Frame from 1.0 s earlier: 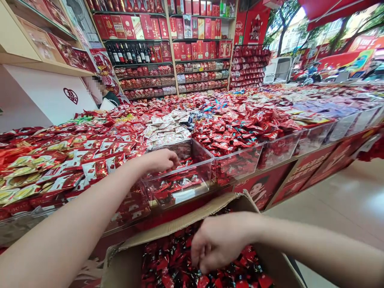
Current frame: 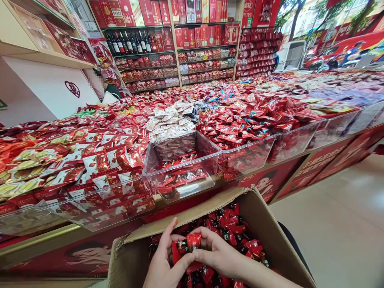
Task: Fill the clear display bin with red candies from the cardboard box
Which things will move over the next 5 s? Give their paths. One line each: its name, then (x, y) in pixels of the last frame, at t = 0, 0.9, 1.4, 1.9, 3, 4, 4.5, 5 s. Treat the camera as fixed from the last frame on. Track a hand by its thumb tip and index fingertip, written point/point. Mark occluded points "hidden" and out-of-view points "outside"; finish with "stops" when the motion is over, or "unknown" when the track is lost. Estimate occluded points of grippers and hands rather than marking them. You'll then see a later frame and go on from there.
red and black wrapped candy: (192, 242) (195, 238) (197, 243) (186, 168) hidden hidden hidden hidden
red and black wrapped candy: (178, 250) (199, 283) (188, 280) hidden (167, 244) (177, 151) hidden hidden
left hand: (191, 249)/(177, 221) (197, 252)/(202, 246) (185, 265)/(187, 247) unknown
right hand: (194, 258)/(192, 242) (203, 225)/(206, 235) (202, 229)/(199, 218) (186, 165)/(187, 162) (181, 185)/(180, 181) (182, 182)/(178, 180) (183, 181)/(182, 182) (183, 180)/(183, 181)

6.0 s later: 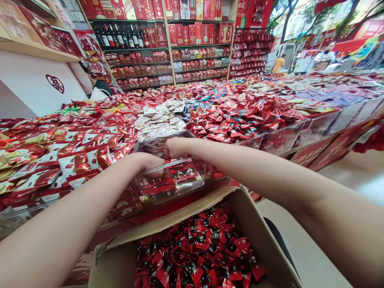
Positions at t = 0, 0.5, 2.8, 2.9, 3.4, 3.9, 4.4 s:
red and black wrapped candy: hidden hidden (179, 176) (179, 176) (178, 171) (175, 162) hidden
left hand: (157, 178)/(165, 184) (157, 179)/(169, 185) (159, 185)/(170, 187) (161, 186)/(172, 187) (159, 185)/(170, 193) (157, 183)/(170, 190) (157, 184)/(167, 189)
right hand: (171, 158)/(169, 157) (217, 251)/(214, 256) (177, 181)/(179, 178) (177, 182)/(179, 180) (178, 177)/(178, 175) (185, 163)/(172, 167) (185, 174)/(183, 171)

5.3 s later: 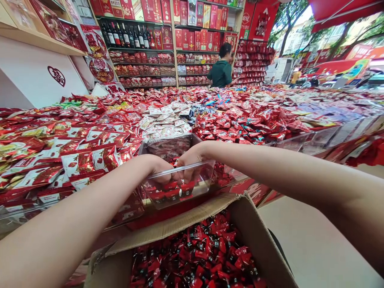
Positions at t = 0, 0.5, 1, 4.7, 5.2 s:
red and black wrapped candy: hidden hidden hidden (191, 155) (179, 155)
right hand: (181, 187)/(178, 184) (185, 189)/(175, 183) (197, 202)/(186, 200) (198, 155)/(194, 147) (184, 152)/(178, 147)

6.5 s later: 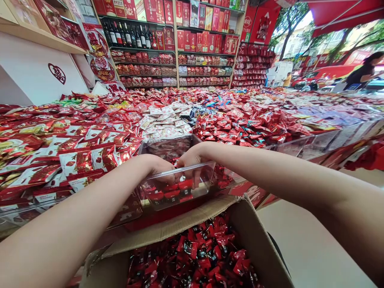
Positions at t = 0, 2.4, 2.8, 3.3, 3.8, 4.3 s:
red and black wrapped candy: hidden hidden (211, 230) (210, 217) (193, 141) (179, 164)

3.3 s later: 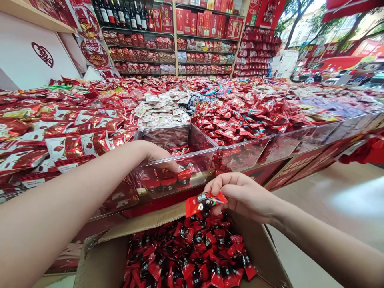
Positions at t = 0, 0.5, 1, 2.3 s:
red and black wrapped candy: (205, 204) (190, 127) (175, 153) (189, 145)
right hand: (217, 196)/(216, 198) (197, 132)/(190, 125) (193, 173)/(189, 169) (195, 139)/(188, 144)

